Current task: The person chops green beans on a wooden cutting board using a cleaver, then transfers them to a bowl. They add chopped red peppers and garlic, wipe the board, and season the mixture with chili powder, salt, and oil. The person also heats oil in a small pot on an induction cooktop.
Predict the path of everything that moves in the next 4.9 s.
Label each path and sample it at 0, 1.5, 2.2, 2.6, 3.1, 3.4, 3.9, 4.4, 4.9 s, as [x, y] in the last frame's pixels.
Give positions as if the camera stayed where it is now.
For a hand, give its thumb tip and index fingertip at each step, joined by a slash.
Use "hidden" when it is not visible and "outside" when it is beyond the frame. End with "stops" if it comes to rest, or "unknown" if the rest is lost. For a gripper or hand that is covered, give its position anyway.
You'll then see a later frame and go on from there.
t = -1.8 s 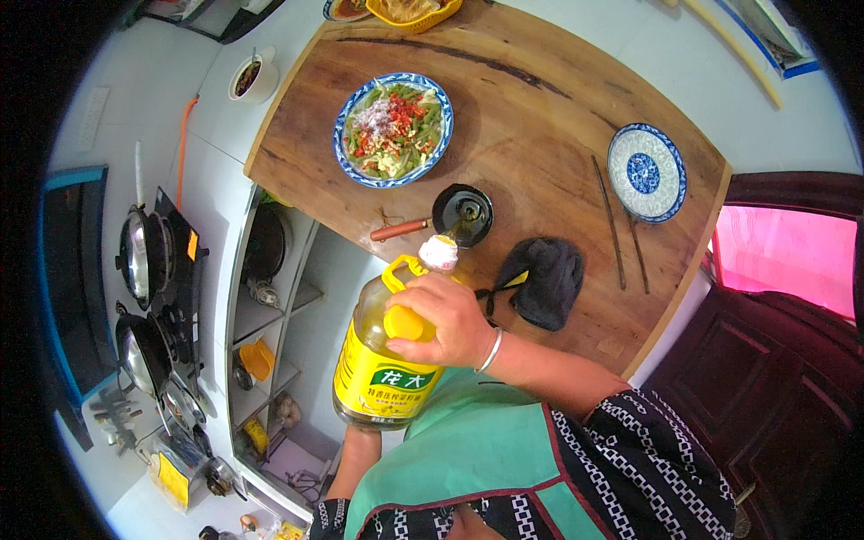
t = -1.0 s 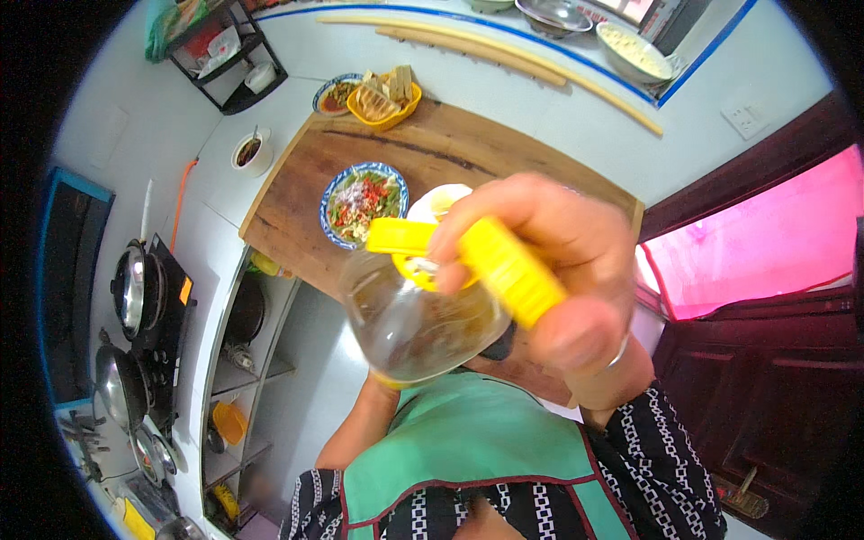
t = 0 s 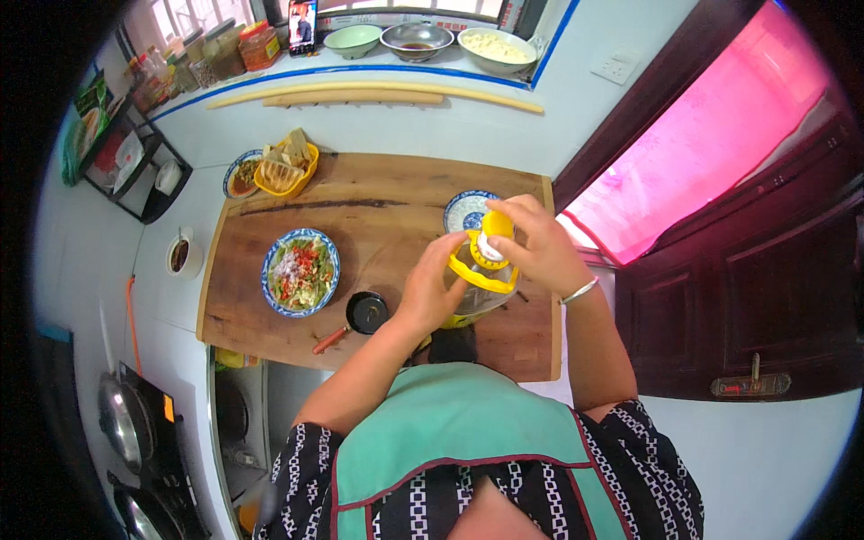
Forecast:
large cooking oil bottle with yellow label: [477, 282] [474, 293] [476, 299] [481, 394] [391, 495] [365, 443] [347, 346] hidden hidden
yellow bottle cap: [498, 224] [488, 232] [492, 233] [503, 342] [393, 464] hidden hidden hidden hidden
left hand: [462, 280]/[463, 234] [458, 274]/[457, 244] [458, 258]/[459, 242] [457, 351]/[462, 334] [378, 461]/[378, 451] [361, 435]/[359, 428] [362, 354]/[364, 346] [371, 378]/[376, 373] [352, 410]/[360, 402]
right hand: [500, 238]/[498, 205] [483, 250]/[500, 221] [484, 292]/[483, 267] [498, 393]/[502, 370] [395, 488]/[397, 477] [372, 441]/[376, 437] [365, 351]/[366, 351] [382, 383]/[378, 376] [356, 406]/[355, 389]

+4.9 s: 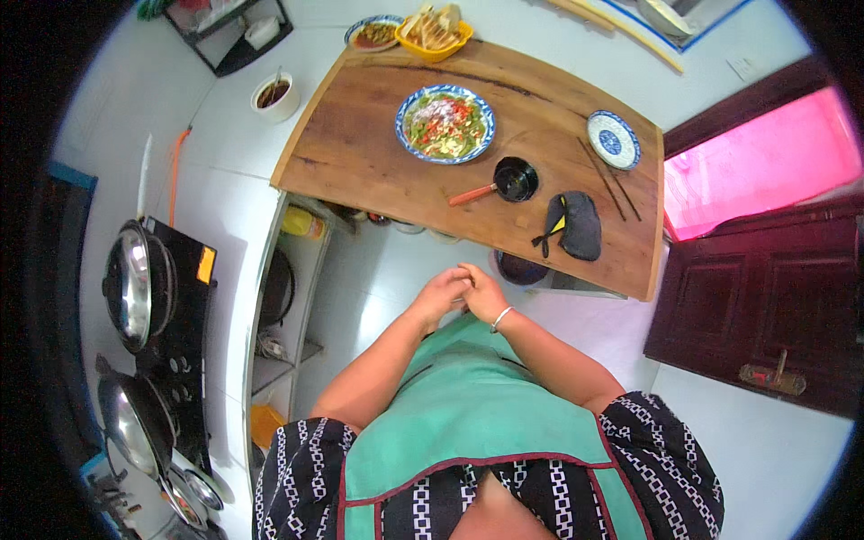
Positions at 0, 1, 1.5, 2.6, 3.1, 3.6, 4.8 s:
small black pot with wooden handle: [514, 180] [508, 181] [416, 273] outside [193, 536] [189, 520] [191, 516]
left hand: [469, 282]/[476, 277] [462, 229]/[460, 219] [430, 348]/[430, 337] outside outside [210, 534]/[210, 529] outside
right hand: [460, 286]/[460, 268] [473, 211]/[468, 207] [422, 323]/[414, 311] outside outside [207, 530]/[208, 528] outside

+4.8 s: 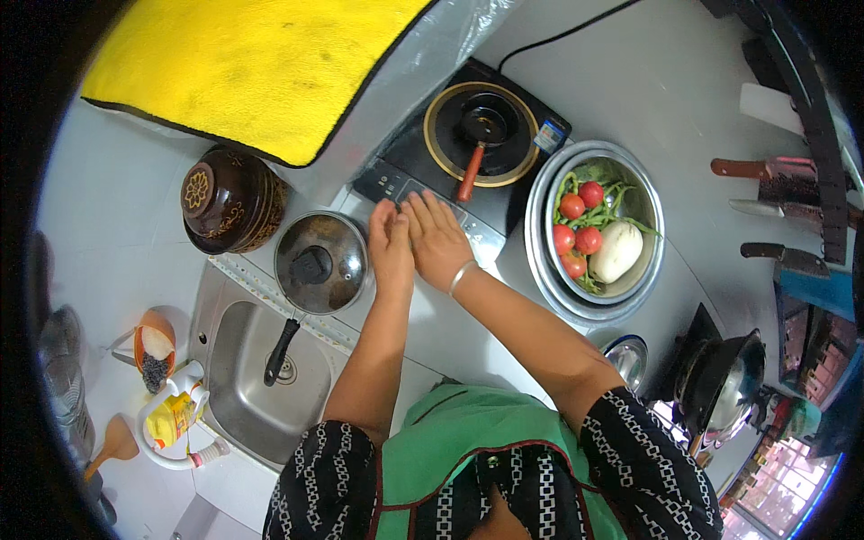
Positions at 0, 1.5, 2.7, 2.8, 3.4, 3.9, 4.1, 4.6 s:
dark gray cleaning cloth: [613, 535] [613, 535] [613, 535] [613, 535] [621, 486] stops
pair of dark chopsticks: [615, 511] [615, 511] [615, 511] [615, 511] [615, 511] [613, 499] [619, 492] [617, 492]
left hand: [400, 216]/[390, 202] [541, 291]/[546, 289] [625, 468]/[622, 470] [625, 468]/[622, 471] [625, 473]/[624, 471] [628, 487]/[627, 486] [630, 483]/[628, 483] [636, 480]/[634, 480]
right hand: [417, 240]/[410, 205] [533, 309]/[549, 292] [611, 485]/[614, 484] [610, 488]/[613, 487] [612, 478]/[620, 481] [605, 496]/[608, 498] [609, 496]/[613, 495] [602, 501]/[599, 503]

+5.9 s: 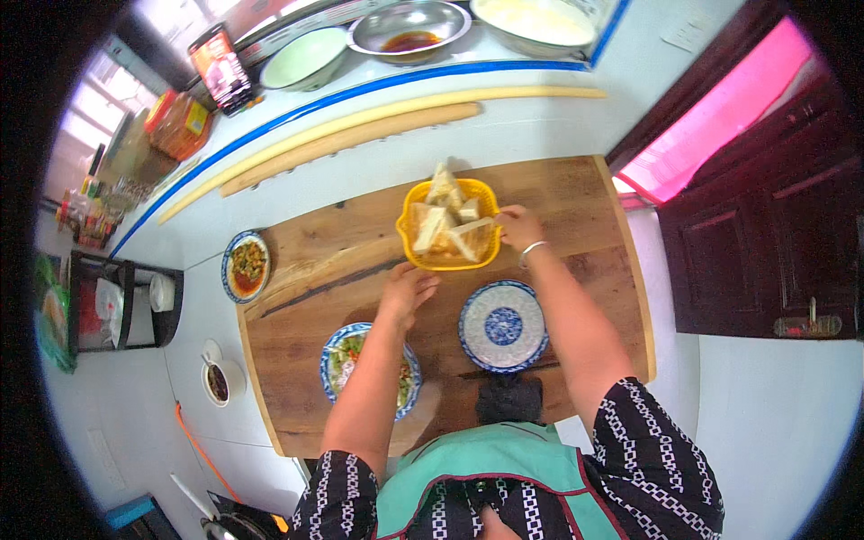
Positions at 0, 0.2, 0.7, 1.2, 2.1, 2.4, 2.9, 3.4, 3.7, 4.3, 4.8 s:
yellow basket of flatbread: [450, 224] [541, 213] [552, 213] stops
left hand: [421, 267]/[419, 261] [517, 252]/[515, 246] [502, 359]/[505, 346] [379, 472]/[378, 463] outside outside outside outside outside outside outside
right hand: [494, 218]/[495, 213] [589, 213]/[587, 206] [526, 352]/[520, 334] [369, 483]/[361, 470] outside/[418, 539] [585, 522]/[559, 511] outside outside outside outside outside

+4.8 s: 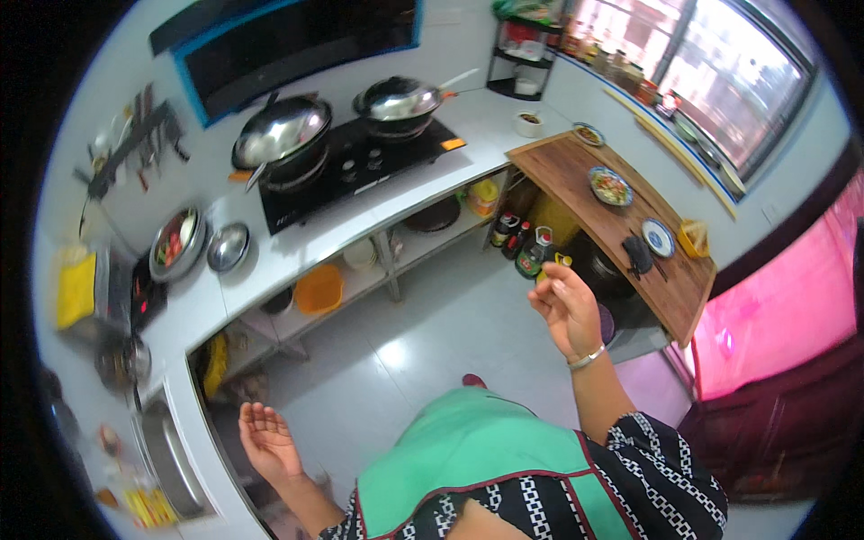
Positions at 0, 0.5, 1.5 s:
left hand: [242, 423]/[245, 404] [314, 361]/[331, 343] outside
right hand: [559, 284]/[549, 269] [662, 408]/[662, 392] [688, 524]/[679, 524]

